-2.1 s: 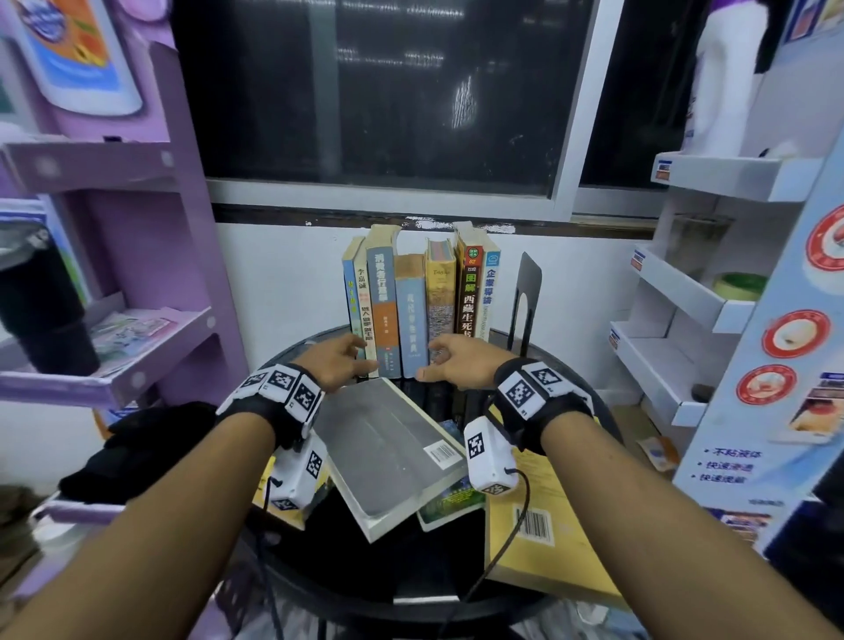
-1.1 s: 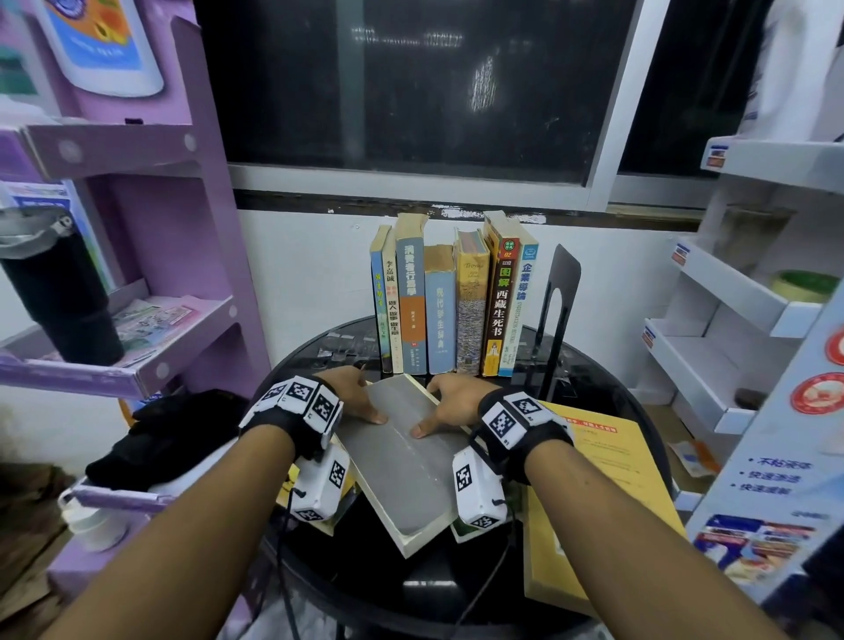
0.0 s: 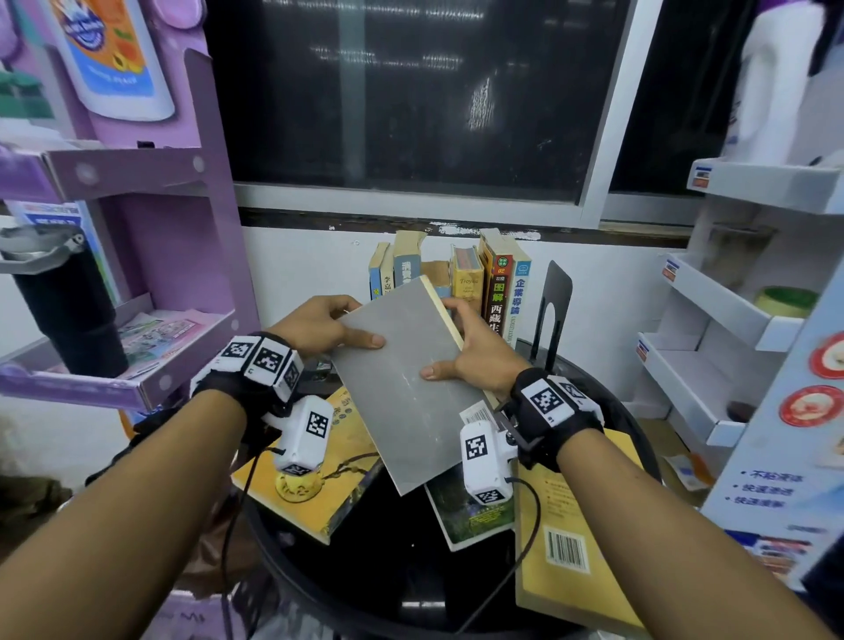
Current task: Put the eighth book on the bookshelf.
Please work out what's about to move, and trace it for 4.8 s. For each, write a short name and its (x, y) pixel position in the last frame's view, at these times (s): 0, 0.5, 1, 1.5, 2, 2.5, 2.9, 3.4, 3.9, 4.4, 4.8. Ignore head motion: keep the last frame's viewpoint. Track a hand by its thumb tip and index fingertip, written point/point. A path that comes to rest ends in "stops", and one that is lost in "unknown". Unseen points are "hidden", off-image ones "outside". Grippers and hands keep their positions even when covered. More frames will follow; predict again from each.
gray paperback book: (409, 385) (427, 356) (463, 352) (546, 364) (601, 351) (573, 328) (550, 318) (536, 320) (532, 321) stops
left hand: (382, 341)/(369, 325) (391, 315)/(388, 290) (440, 299)/(442, 270) (521, 305)/(529, 274) (541, 254)/(530, 231) (541, 266)/(523, 239) (531, 272)/(520, 252) (529, 266)/(523, 249) stops
right hand: (417, 374)/(431, 306) (440, 347)/(462, 279) (485, 304)/(485, 262) (560, 301)/(550, 274) (611, 292)/(601, 269) (583, 278)/(577, 264) (555, 275)/(558, 258) (533, 279)/(530, 263) (523, 286)/(521, 260) (522, 329)/(532, 256) (517, 321)/(522, 257)

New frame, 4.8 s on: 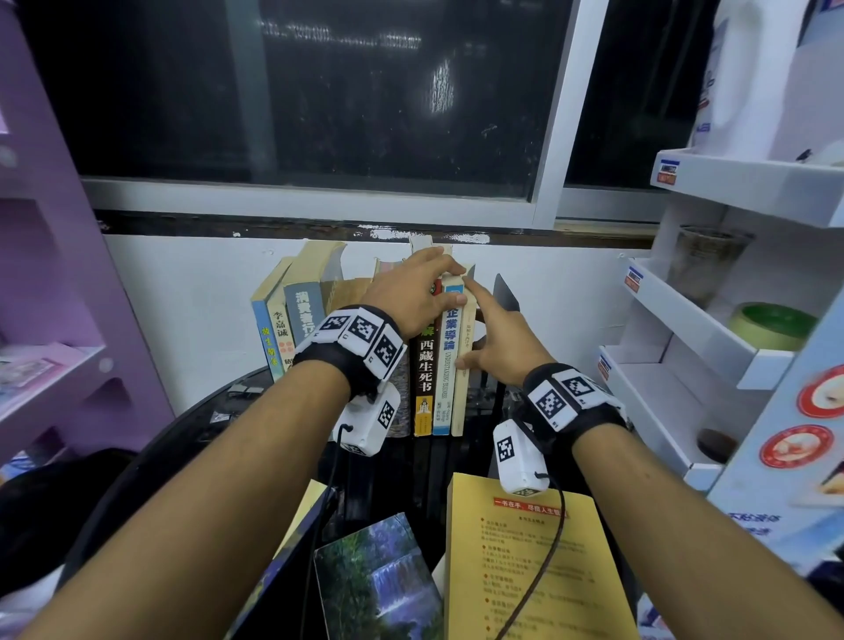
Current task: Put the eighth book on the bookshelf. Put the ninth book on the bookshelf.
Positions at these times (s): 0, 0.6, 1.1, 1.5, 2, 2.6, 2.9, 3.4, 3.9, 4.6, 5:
large yellow book with barcode: (531, 570) (531, 570) (531, 570) (531, 570) (531, 570) (529, 575) (527, 580) (522, 551) (524, 452) (553, 399) (547, 391)
left hand: (463, 291)/(461, 268) (464, 292)/(461, 268) (463, 294)/(462, 271) (471, 305)/(469, 281) (503, 456)/(484, 414) (504, 548)/(467, 469) (505, 552)/(481, 475) (498, 522)/(489, 444) (508, 397)/(489, 346) (535, 329)/(512, 282) (500, 296)/(482, 257)
right hand: (454, 360)/(459, 277) (452, 359)/(465, 274) (470, 359)/(481, 285) (507, 394)/(511, 345) (539, 501)/(552, 448) (552, 575)/(560, 493) (551, 584)/(558, 504) (553, 547)/(556, 467) (566, 430)/(588, 369) (615, 349)/(606, 294) (589, 332)/(598, 284)

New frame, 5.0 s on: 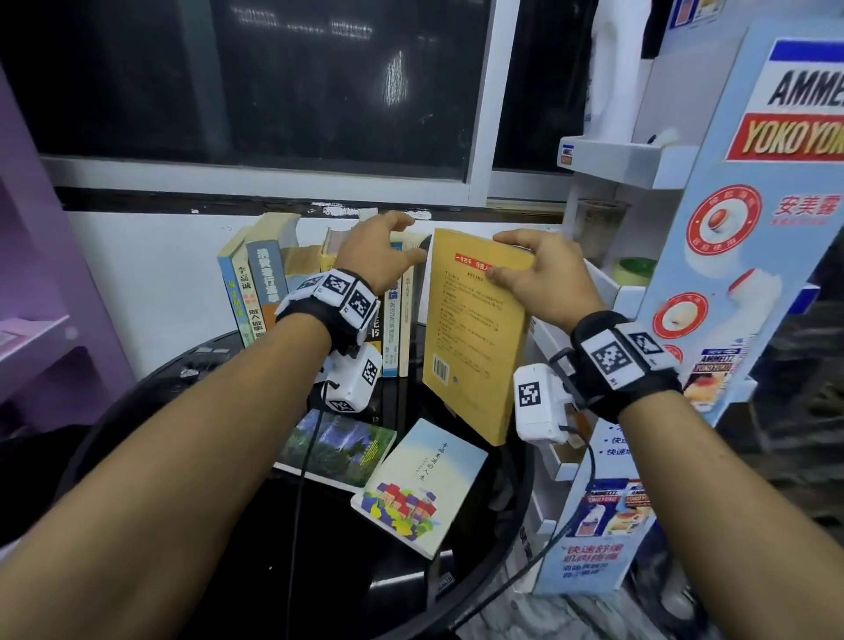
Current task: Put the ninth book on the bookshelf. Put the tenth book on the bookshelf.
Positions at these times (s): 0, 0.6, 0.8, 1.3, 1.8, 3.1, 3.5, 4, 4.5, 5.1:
large yellow book with barcode: (475, 333) (447, 304) (435, 300) (423, 294) (420, 295) stops
left hand: (425, 244)/(411, 216) (424, 254)/(419, 235) (418, 258)/(414, 246) (413, 260)/(410, 247) (407, 264)/(401, 238) (406, 262)/(402, 237) (405, 264)/(401, 235) (430, 339)/(428, 310) (442, 441)/(435, 402) (430, 461)/(435, 416)
right hand: (486, 264)/(494, 231) (451, 242)/(462, 218) (438, 241)/(448, 217) (418, 239)/(426, 217) (409, 242)/(416, 216) (407, 287)/(420, 221) (414, 290)/(426, 232) (431, 376)/(443, 342) (444, 460)/(461, 424) (447, 475)/(460, 448)

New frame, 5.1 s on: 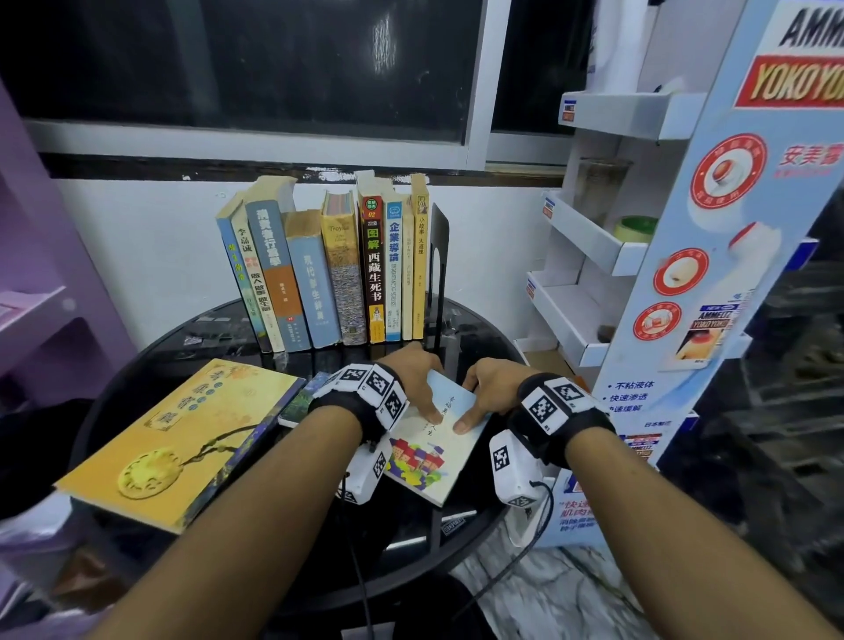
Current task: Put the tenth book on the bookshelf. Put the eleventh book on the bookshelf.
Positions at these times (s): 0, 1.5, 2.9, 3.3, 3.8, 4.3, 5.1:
small pale blue book with colorful houses: (433, 439) (456, 299) (421, 282) (422, 280) stops
small green book with waterfall cover: (302, 402) (302, 402) (302, 402) (302, 402) (302, 402) (302, 402) (339, 408)
left hand: (437, 419)/(440, 377) (427, 206)/(421, 172) (417, 213)/(413, 187) (419, 214)/(415, 186) (407, 223)/(410, 193) (371, 301)/(371, 269) (339, 412)/(332, 362)
right hand: (455, 431)/(465, 406) (467, 286)/(462, 265) (421, 288)/(410, 251) (422, 287)/(415, 253) (424, 291)/(429, 259) (387, 337)/(395, 304) (356, 423)/(367, 376)

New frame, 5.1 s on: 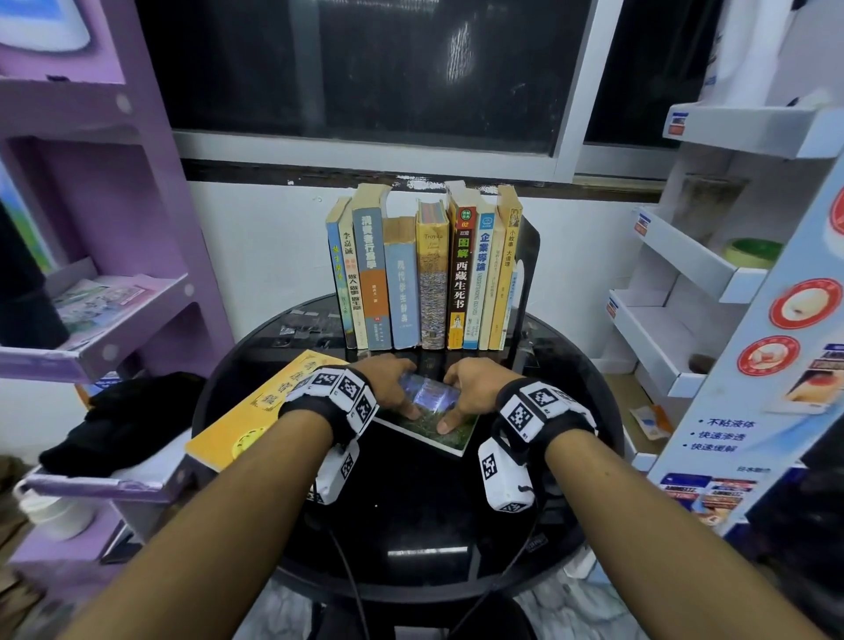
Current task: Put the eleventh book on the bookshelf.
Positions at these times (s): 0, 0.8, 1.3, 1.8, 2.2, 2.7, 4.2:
small green book with waterfall cover: (429, 410) (466, 354) (510, 340) (543, 326) (540, 310) (521, 303) (515, 306)
left hand: (420, 413)/(413, 364) (447, 354)/(450, 335) (494, 326)/(493, 315) (515, 246)/(524, 227) (526, 231)/(522, 191) (513, 233)/(510, 200) (512, 234)/(511, 201)
right hand: (437, 426)/(447, 381) (463, 368)/(486, 342) (519, 331)/(518, 320) (553, 309)/(549, 306) (551, 293)/(550, 292) (514, 310)/(518, 293) (507, 310)/(500, 285)

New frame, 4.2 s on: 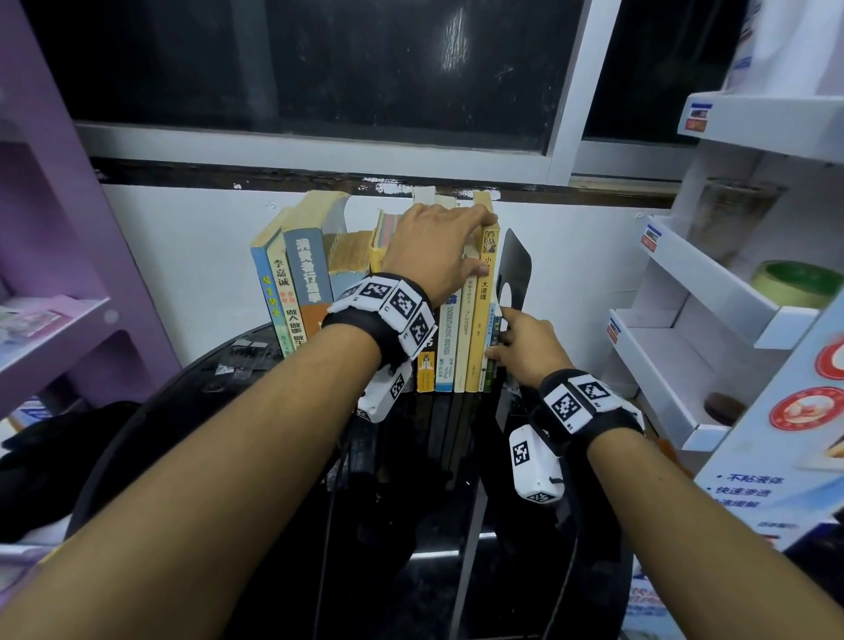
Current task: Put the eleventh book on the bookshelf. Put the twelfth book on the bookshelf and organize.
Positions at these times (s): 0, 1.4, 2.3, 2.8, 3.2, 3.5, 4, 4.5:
yellow book with gold medallion: outside outside outside outside outside outside (729, 506) (696, 347)
left hand: (492, 260)/(491, 217) (274, 403)/(264, 366) (235, 483)/(215, 421) (283, 426)/(258, 379) (392, 382)/(364, 329) (466, 356)/(442, 293) (517, 285)/(507, 211) (532, 311)/(507, 215)
right hand: (488, 348)/(481, 316) (343, 415)/(384, 397) (257, 499)/(308, 471) (317, 432)/(336, 379) (434, 378)/(436, 327) (533, 365)/(529, 316) (643, 324)/(640, 270) (645, 270)/(653, 203)

